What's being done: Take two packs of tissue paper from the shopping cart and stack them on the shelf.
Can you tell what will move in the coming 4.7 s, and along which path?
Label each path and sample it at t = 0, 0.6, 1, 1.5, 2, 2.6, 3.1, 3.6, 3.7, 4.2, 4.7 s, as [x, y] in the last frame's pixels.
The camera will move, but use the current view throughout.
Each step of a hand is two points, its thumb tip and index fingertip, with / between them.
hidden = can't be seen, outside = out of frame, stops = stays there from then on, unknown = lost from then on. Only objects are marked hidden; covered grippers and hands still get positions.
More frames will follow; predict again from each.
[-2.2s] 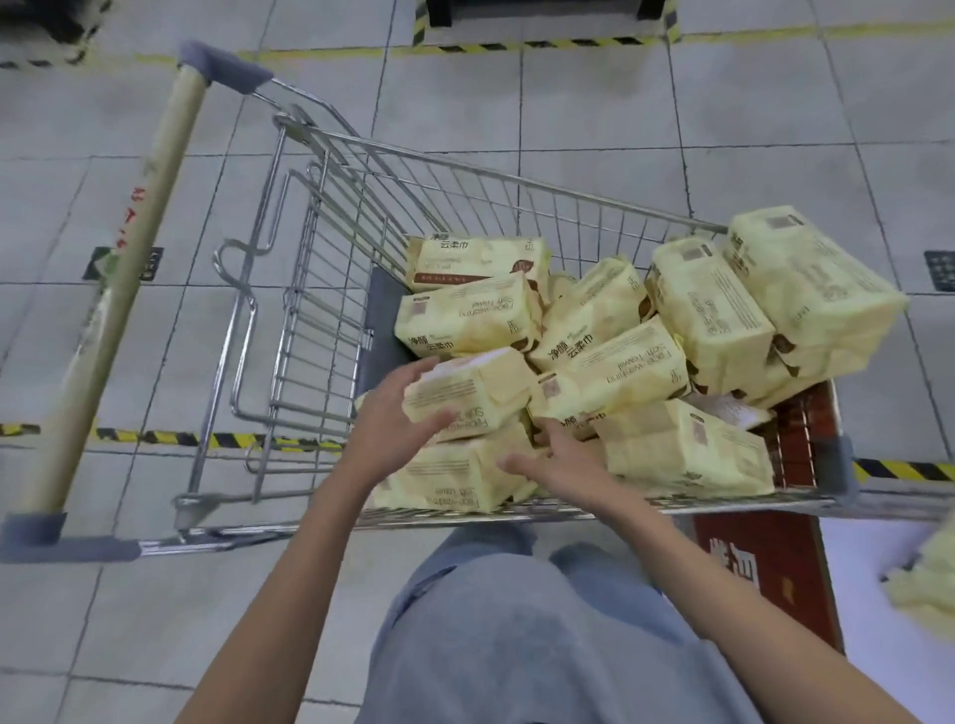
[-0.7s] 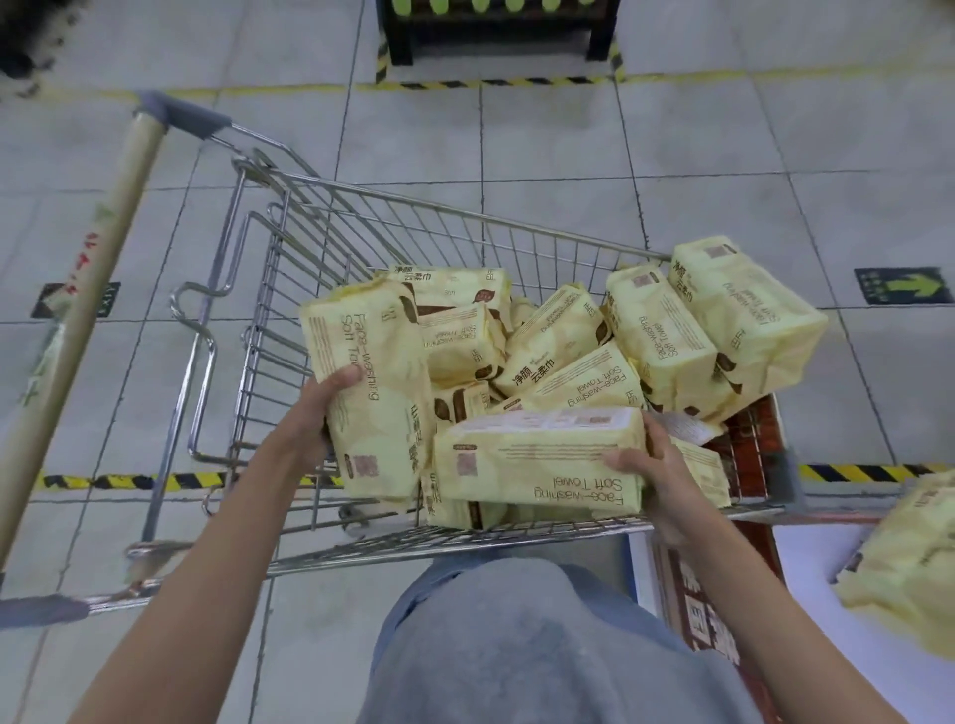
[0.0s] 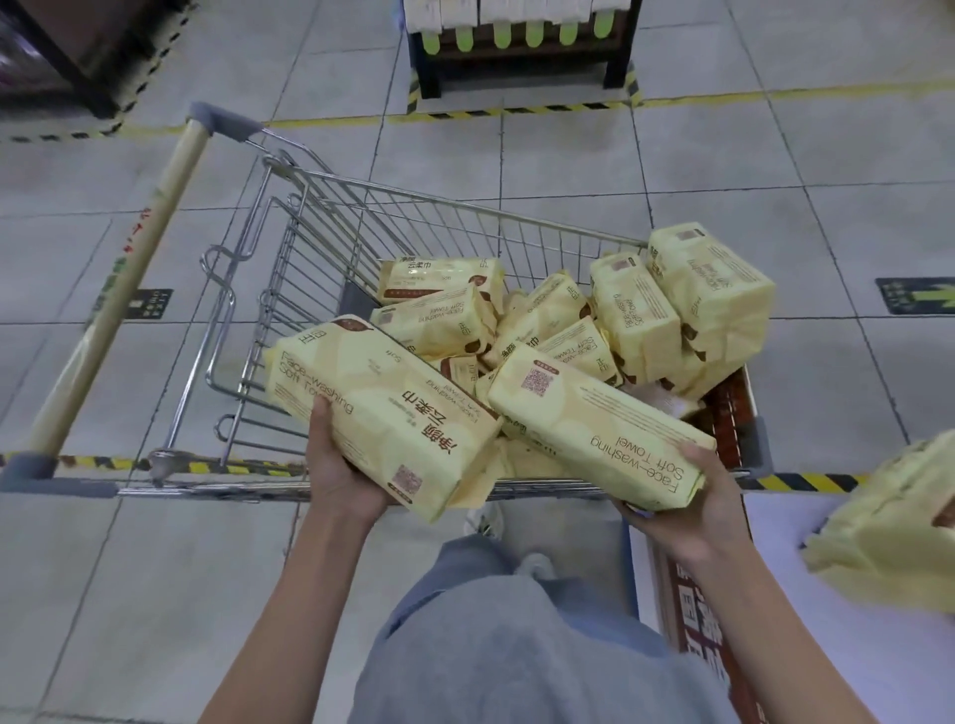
yellow tissue pack: [385, 415] [375, 418] [348, 431] [462, 624] outside outside outside hidden hidden hidden hidden
yellow tissue pack: [600, 428] [542, 421] [503, 482] outside outside outside hidden hidden hidden hidden hidden
left hand: [336, 393]/[377, 372] [323, 378]/[377, 376] [310, 380]/[364, 390] [461, 559]/[507, 587] outside outside unknown
right hand: [672, 447]/[642, 424] [603, 460]/[592, 444] [535, 559]/[519, 535] outside outside outside unknown

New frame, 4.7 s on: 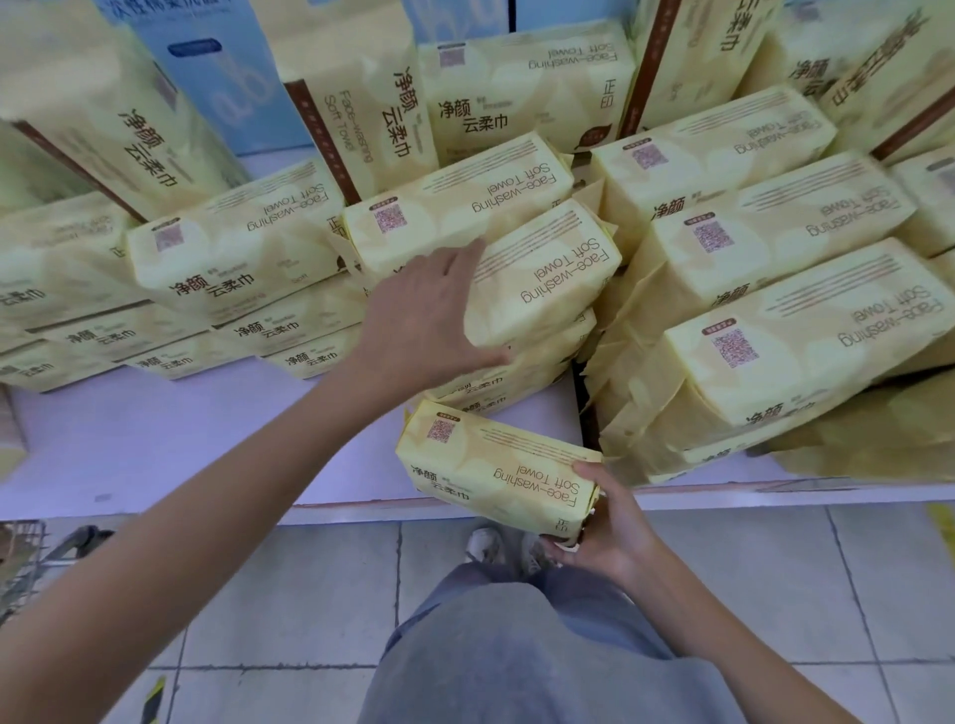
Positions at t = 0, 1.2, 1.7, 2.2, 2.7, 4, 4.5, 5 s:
yellow tissue pack: [500, 470] [496, 436] [529, 420] [533, 420] [533, 420] hidden hidden hidden
left hand: [517, 347]/[478, 235] [452, 440]/[446, 443] [484, 429]/[474, 437] [463, 474]/[434, 453] [450, 628]/[418, 606] outside outside outside
right hand: [563, 473]/[546, 475] [538, 412]/[540, 410] [565, 389]/[553, 403] [528, 447]/[526, 461] [519, 574]/[510, 530] outside outside outside

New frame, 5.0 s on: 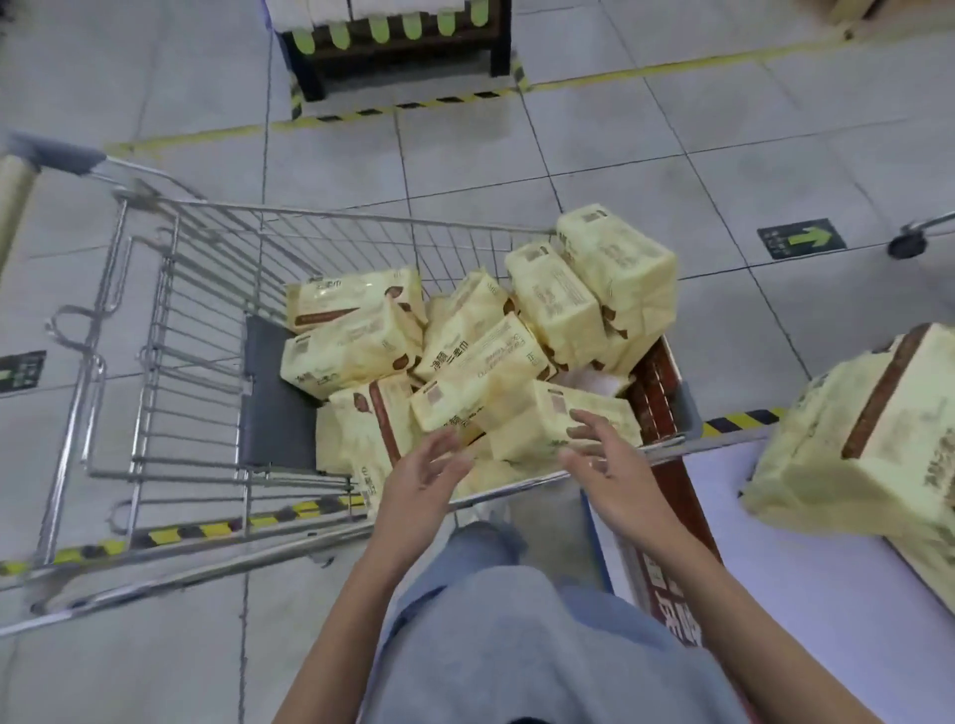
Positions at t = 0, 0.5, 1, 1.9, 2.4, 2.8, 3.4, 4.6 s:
yellow tissue pack: [555, 302] [552, 301] [553, 314] [558, 291] [511, 336] [511, 370] [549, 467] outside
yellow tissue pack: [616, 264] [599, 253] [617, 284] [640, 270] [667, 321] [665, 395] [676, 597] outside
left hand: [469, 451]/[461, 423] [532, 259]/[516, 281] [558, 265]/[549, 295] [565, 252]/[546, 277] [520, 301]/[507, 321] [513, 338]/[517, 345] [570, 448]/[567, 444] outside
right hand: [555, 447]/[561, 406] [581, 246]/[617, 210] [587, 267]/[629, 219] [626, 255]/[661, 217] [677, 300]/[696, 278] [678, 379]/[701, 358] [692, 599]/[737, 580] outside

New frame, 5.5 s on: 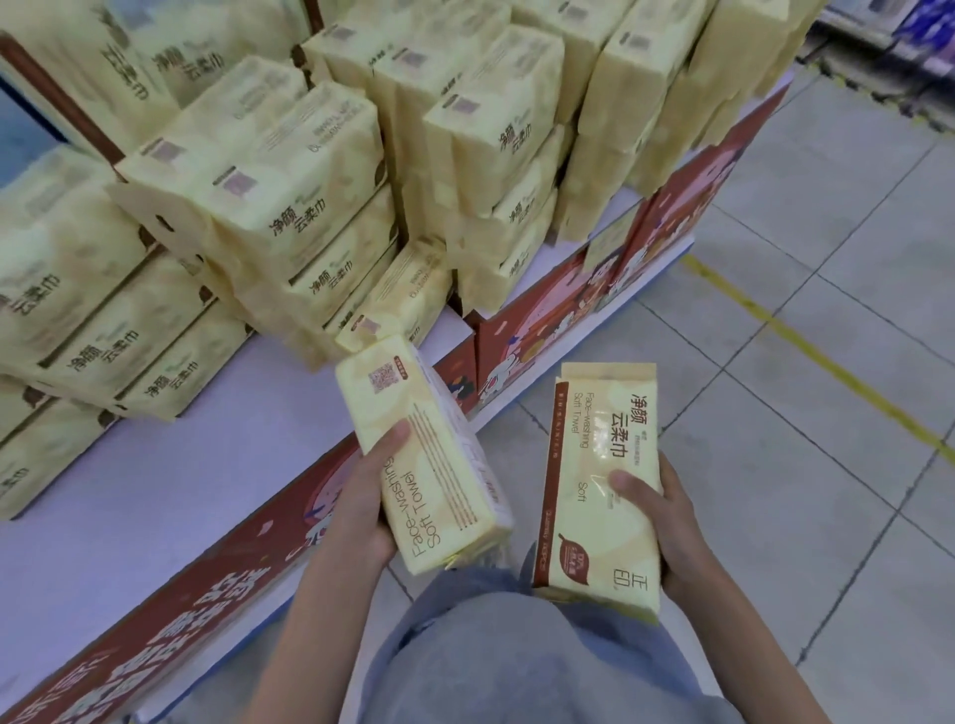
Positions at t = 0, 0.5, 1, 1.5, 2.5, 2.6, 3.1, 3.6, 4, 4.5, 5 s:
yellow tissue pack: [422, 455] [423, 423] [417, 469] [408, 455] [359, 389] [347, 370] [345, 267] [351, 236] [361, 227] [346, 233] [346, 233]
yellow tissue pack: [600, 490] [552, 347] [425, 299] [381, 267] [398, 274] stops
left hand: [417, 431]/[426, 424] [411, 387]/[416, 390] [396, 441]/[393, 440] [377, 427]/[389, 425] [343, 340]/[349, 373] [334, 325]/[342, 375] [267, 282]/[228, 355] [305, 251]/[264, 284] [324, 231]/[267, 268] [371, 256]/[291, 306] [489, 442]/[461, 450]
right hand: [596, 480]/[615, 447] [551, 346]/[536, 302] [443, 335]/[358, 242] [409, 298]/[319, 247] [398, 243]/[391, 249] [417, 236]/[396, 265] [399, 188]/[388, 200] [367, 174]/[383, 158] [371, 192]/[388, 217] [399, 236]/[405, 244] [509, 379]/[478, 352]

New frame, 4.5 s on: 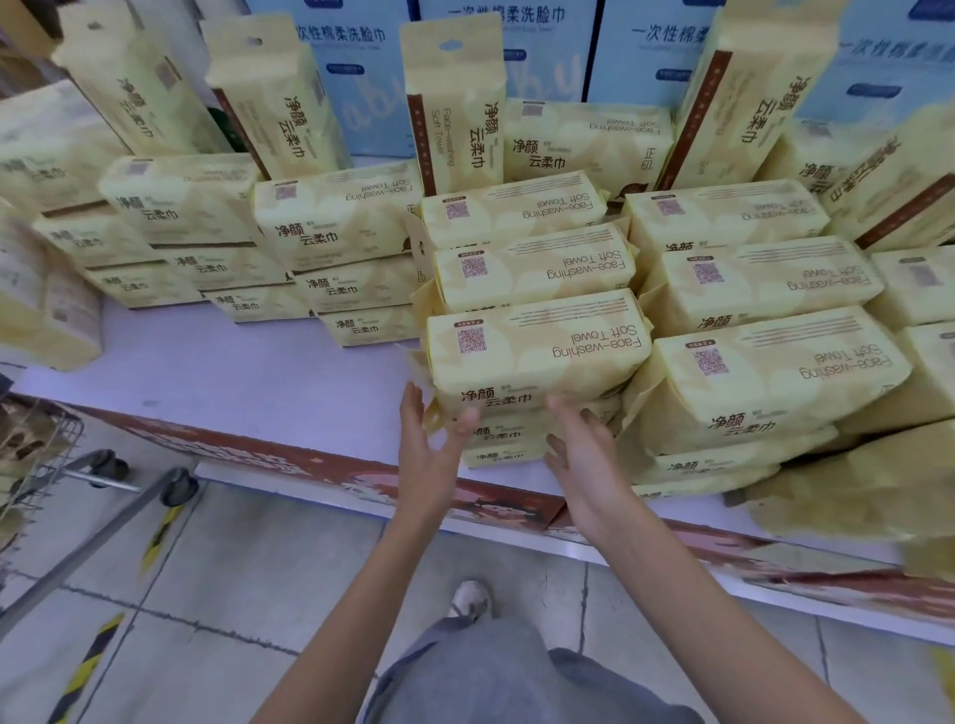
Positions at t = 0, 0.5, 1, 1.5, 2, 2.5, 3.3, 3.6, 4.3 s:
left hand: [487, 404]/[423, 371] [444, 620]/[427, 591] outside outside outside outside outside outside outside
right hand: [544, 396]/[557, 396] [516, 591]/[527, 533] [396, 715]/[389, 633] outside/[130, 660] [11, 642]/[33, 591] outside outside outside outside

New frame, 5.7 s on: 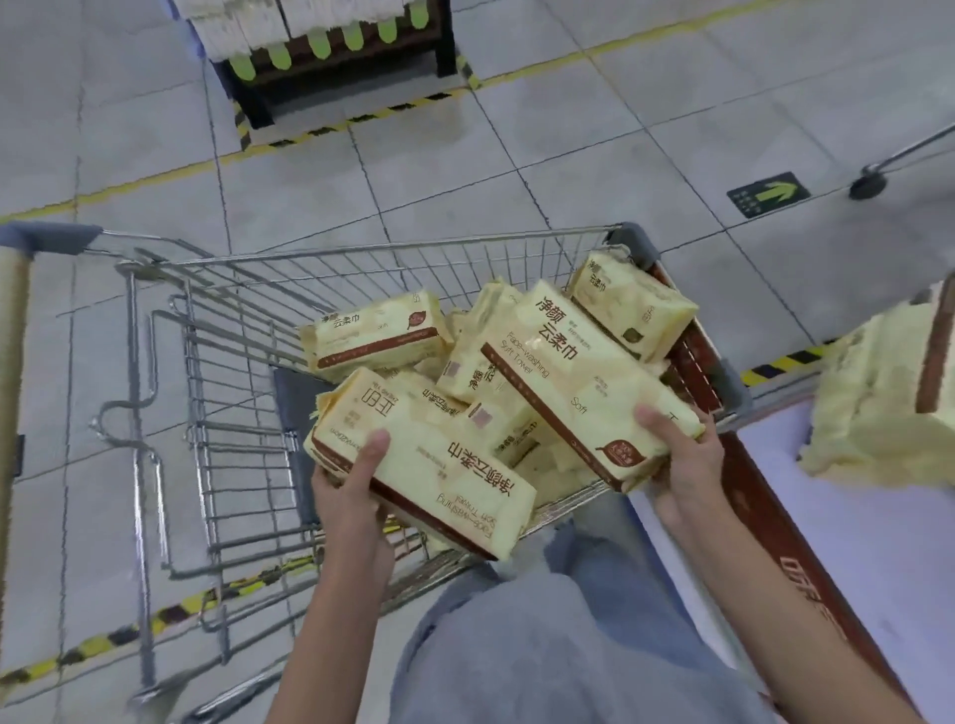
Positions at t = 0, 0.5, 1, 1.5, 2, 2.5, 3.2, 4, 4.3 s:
yellow tissue pack: [422, 463] [552, 459] outside outside outside outside outside outside outside
yellow tissue pack: [586, 384] [722, 609] outside outside outside outside outside outside outside
left hand: [388, 436]/[355, 430] [537, 420]/[508, 394] outside outside outside outside outside outside outside
right hand: [632, 408]/[663, 393] [769, 708]/[793, 686] outside outside outside outside outside outside outside

